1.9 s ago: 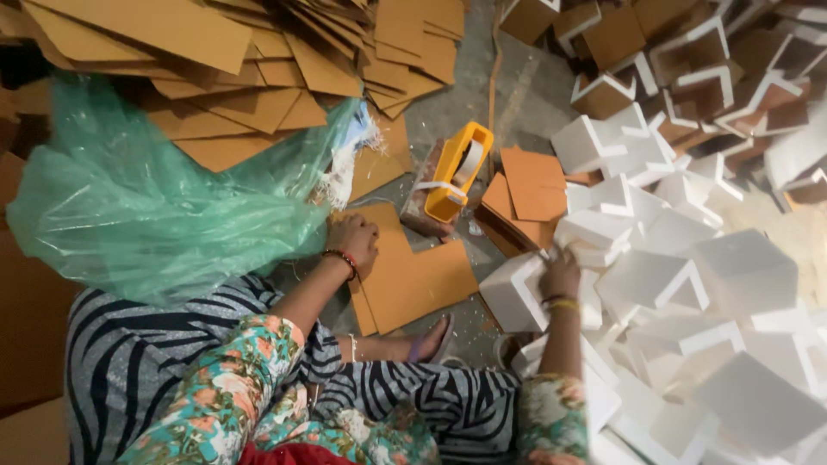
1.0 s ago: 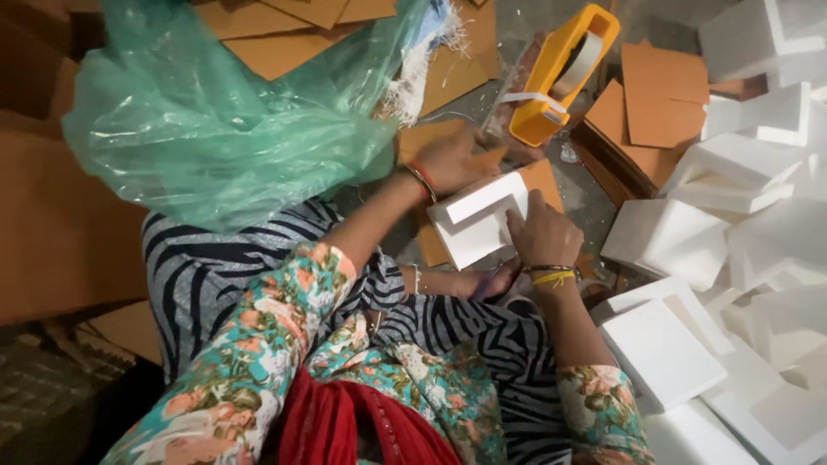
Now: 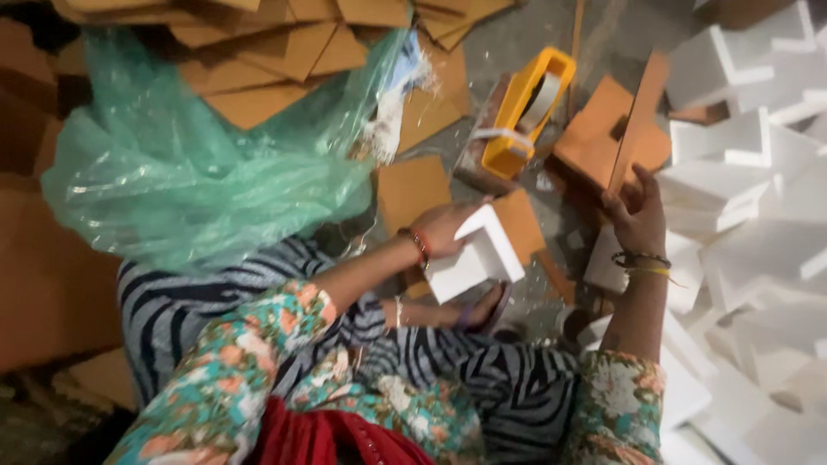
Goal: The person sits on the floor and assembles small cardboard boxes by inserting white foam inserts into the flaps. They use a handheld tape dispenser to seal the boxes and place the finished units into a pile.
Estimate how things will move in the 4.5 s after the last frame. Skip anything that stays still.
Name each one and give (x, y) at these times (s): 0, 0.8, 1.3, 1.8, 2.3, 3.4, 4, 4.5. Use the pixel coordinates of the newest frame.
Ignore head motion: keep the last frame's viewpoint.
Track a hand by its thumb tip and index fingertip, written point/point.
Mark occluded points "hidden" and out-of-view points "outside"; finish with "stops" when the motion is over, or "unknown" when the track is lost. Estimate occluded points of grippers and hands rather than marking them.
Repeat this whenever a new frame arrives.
white foam corner insert: (474, 256) (467, 220) (470, 227) (481, 250) (466, 250) (464, 200) (466, 193) (468, 194)
orange slotted cardboard liner: (638, 123) (421, 263) (431, 255) (462, 268) (440, 279) (439, 239) (445, 231) (445, 233)
left hand: (474, 237)/(492, 196) (465, 223)/(478, 198) (460, 225)/(476, 200) (470, 241)/(486, 207) (453, 248)/(479, 208) (444, 199)/(463, 185) (446, 196)/(466, 177) (446, 195)/(469, 176)
right hand: (599, 196)/(627, 168) (449, 303)/(427, 264) (450, 320)/(447, 277) (433, 293)/(430, 275) (529, 214)/(533, 210) (537, 146)/(533, 158) (475, 221)/(495, 227) (512, 174)/(508, 177)

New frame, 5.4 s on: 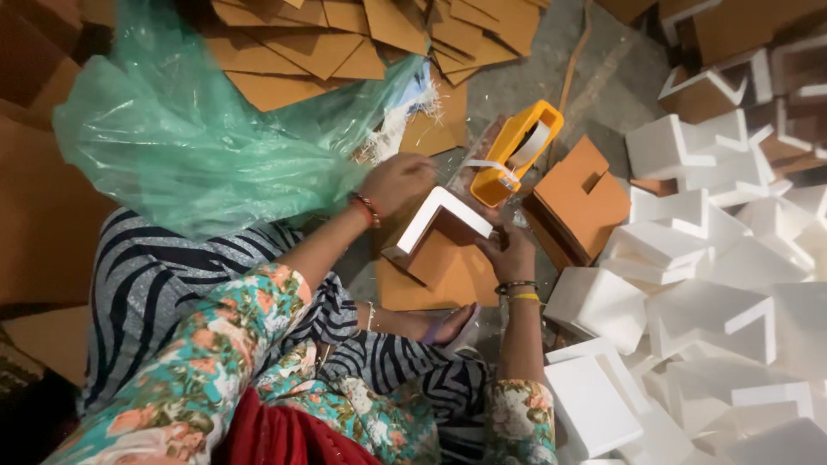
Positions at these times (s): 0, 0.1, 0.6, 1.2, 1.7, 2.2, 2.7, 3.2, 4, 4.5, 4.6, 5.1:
white foam corner insert: (442, 217) (447, 222) (454, 232) (453, 227) (459, 226) (461, 251) (444, 202) (458, 208) (461, 205) (460, 224) (462, 227) (513, 218)
orange slotted cardboard liner: (437, 251) (431, 255) (430, 264) (430, 262) (433, 260) (429, 269) (429, 240) (428, 242) (432, 243) (432, 256) (438, 250) (476, 241)
left hand: (428, 180)/(428, 171) (454, 227)/(464, 205) (450, 232)/(465, 215) (445, 224)/(465, 210) (442, 226)/(463, 212) (438, 242)/(466, 240) (448, 197)/(454, 177) (447, 206)/(457, 197) (447, 205)/(454, 197) (447, 215)/(463, 207) (445, 222)/(465, 214) (450, 202)/(455, 177)
right hand: (478, 239)/(491, 224) (474, 243)/(488, 226) (509, 177)/(506, 184) (449, 243)/(469, 254) (487, 196)/(490, 201) (487, 231)/(478, 229) (470, 229)/(490, 215) (528, 143)/(525, 152) (452, 223)/(461, 203) (462, 210)/(456, 202) (471, 217)/(463, 205) (546, 235)/(525, 219)

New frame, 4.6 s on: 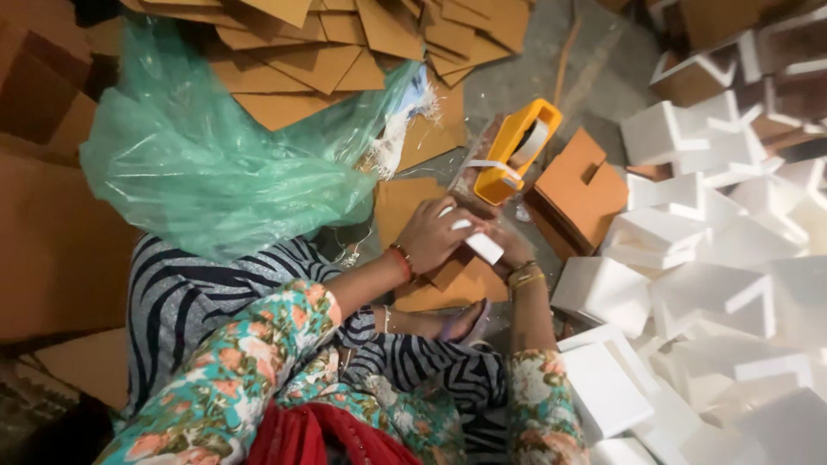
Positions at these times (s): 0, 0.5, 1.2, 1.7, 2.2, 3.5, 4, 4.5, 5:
white foam corner insert: (476, 240) (526, 230) (444, 214) (458, 228) (457, 227) hidden hidden hidden hidden
tan L-shaped cardboard sheet: hidden (522, 198) (459, 248) (474, 261) (477, 266) hidden hidden hidden hidden
orange slotted cardboard liner: (452, 265) (490, 254) hidden hidden hidden hidden hidden hidden hidden
white foam corner insert: (605, 381) (605, 381) (605, 381) (605, 381) (605, 381) (605, 381) (605, 381) (747, 346) (438, 263)
tan L-shaped cardboard sheet: (437, 284) (437, 284) (437, 284) (437, 284) (437, 284) (437, 284) (437, 284) (437, 284) (412, 218)
left hand: (460, 239)/(480, 230) (463, 217)/(468, 193) (448, 221)/(445, 186) (474, 231)/(464, 210) (479, 251)/(467, 204) (405, 230)/(406, 218) (404, 261)/(406, 248) (411, 236)/(409, 230) (403, 222)/(398, 186)
right hand: (482, 229)/(472, 217) (559, 244)/(537, 229) (514, 173)/(513, 178) (478, 245)/(493, 245) (506, 188)/(509, 202) (608, 328)/(595, 280) (621, 324)/(644, 304) (773, 372)/(780, 367) (461, 271)/(484, 252)

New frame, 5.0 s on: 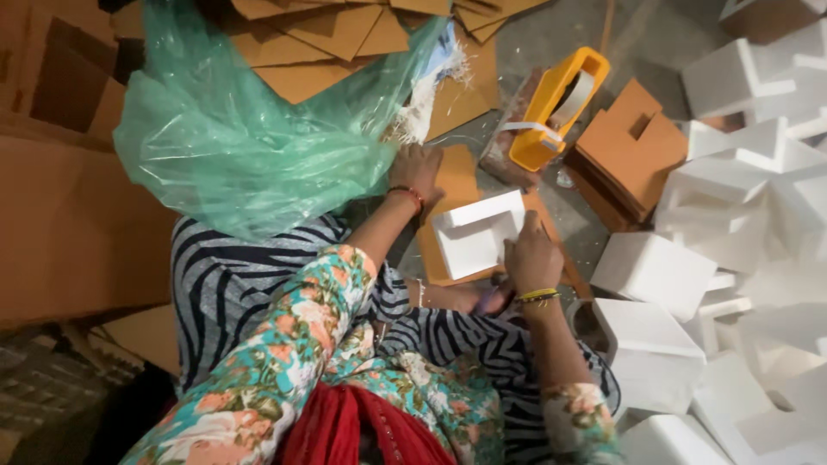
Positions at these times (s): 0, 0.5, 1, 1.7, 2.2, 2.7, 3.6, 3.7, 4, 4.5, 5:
white foam corner insert: (481, 234) (472, 232) (474, 237) (491, 236) (496, 237) (495, 237) (459, 254) (460, 253) (461, 250) (504, 214) (510, 223)
tan L-shaped cardboard sheet: (455, 183) (448, 176) (478, 189) hidden hidden hidden hidden hidden hidden hidden hidden
orange slotted cardboard liner: (632, 145) (632, 145) (632, 145) (642, 143) (641, 175) (637, 186) (533, 235) (528, 236) (523, 227) (486, 250) (498, 239)
left hand: (444, 193)/(439, 157) (444, 159)/(432, 142) (481, 222)/(496, 185) (489, 221)/(509, 187) (491, 220)/(512, 183) (491, 219)/(511, 183) (498, 205)/(491, 191) (499, 203)/(489, 192) (497, 200)/(489, 185) (500, 205)/(510, 188) (494, 220)/(516, 183)
right hand: (505, 243)/(530, 222) (499, 243)/(521, 219) (494, 240)/(507, 213) (603, 210)/(622, 166) (579, 220)/(599, 174) (600, 203)/(620, 166) (586, 212)/(571, 195) (606, 213)/(601, 188) (488, 281)/(504, 226) (468, 293)/(470, 253) (451, 261)/(452, 246)

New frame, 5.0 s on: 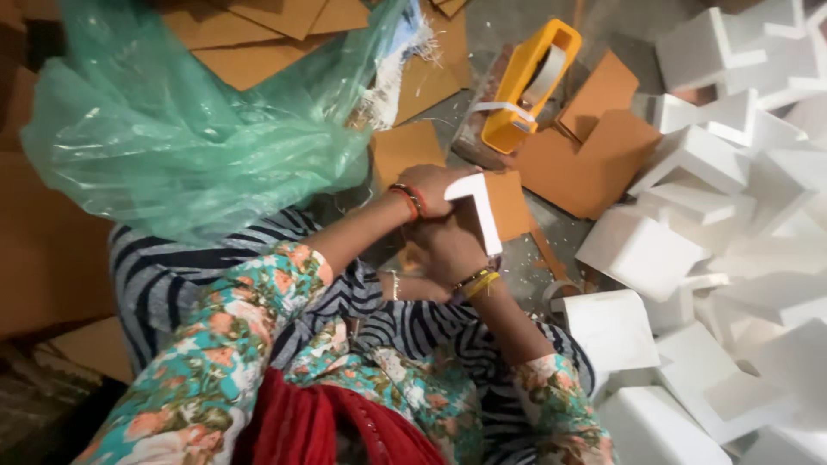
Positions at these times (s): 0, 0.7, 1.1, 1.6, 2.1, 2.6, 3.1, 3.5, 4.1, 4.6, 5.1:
white foam corner insert: (476, 209) (459, 183) (467, 179) (468, 175) (472, 176) (471, 234) (403, 290) (444, 266) (431, 216) (460, 147) (483, 186)
orange slotted cardboard liner: (460, 227) (449, 222) (453, 209) (445, 209) (450, 213) (442, 248) (395, 364) (436, 345) (426, 272) (457, 185) (459, 223)
left hand: (460, 207)/(480, 167) (442, 192)/(447, 146) (442, 175)/(463, 160) (446, 168)/(466, 156) (448, 170)/(469, 160) (456, 224)/(478, 225) (352, 305)/(352, 277) (389, 323)/(382, 289) (380, 249)/(376, 218) (415, 201)/(410, 175) (477, 201)/(494, 173)
right hand: (417, 253)/(418, 236) (477, 216)/(488, 194) (504, 162)/(506, 156) (490, 193)/(478, 202) (507, 146)/(502, 149) (496, 208)/(495, 203) (424, 353)/(444, 317) (428, 323)/(438, 309) (431, 280)/(444, 262) (472, 181)/(492, 166) (472, 206)/(491, 186)

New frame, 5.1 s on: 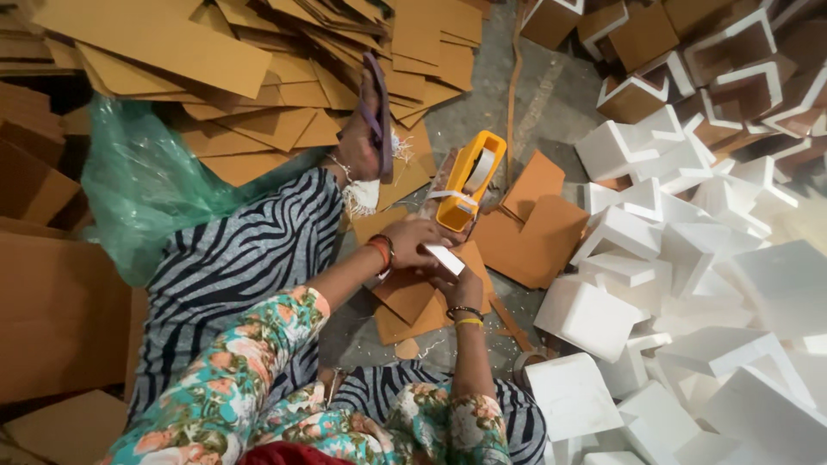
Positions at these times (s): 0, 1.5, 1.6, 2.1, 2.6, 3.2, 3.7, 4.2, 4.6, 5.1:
white foam corner insert: (439, 257) (441, 272) (436, 294) (413, 240) (428, 254) (432, 251) (435, 259) (473, 318) (404, 270) (413, 261)
orange slotted cardboard liner: (416, 288) (416, 298) (412, 311) (410, 274) (403, 287) (407, 286) (411, 291) (439, 334) hidden hidden
left hand: (433, 270)/(447, 245) (426, 266)/(445, 257) (417, 285)/(439, 281) (393, 238)/(387, 225) (424, 247)/(428, 240) (429, 249)/(433, 241) (419, 258)/(436, 249) (423, 290)/(430, 260) (422, 278)/(417, 256) (426, 262)/(426, 248)
right hand: (432, 276)/(448, 258) (450, 260)/(447, 257) (452, 283)/(447, 274) (440, 271)/(456, 256) (470, 193)/(468, 203) (429, 273)/(445, 281) (448, 248)/(445, 248) (470, 305)/(476, 284) (478, 255)/(475, 261) (461, 246)/(458, 249)

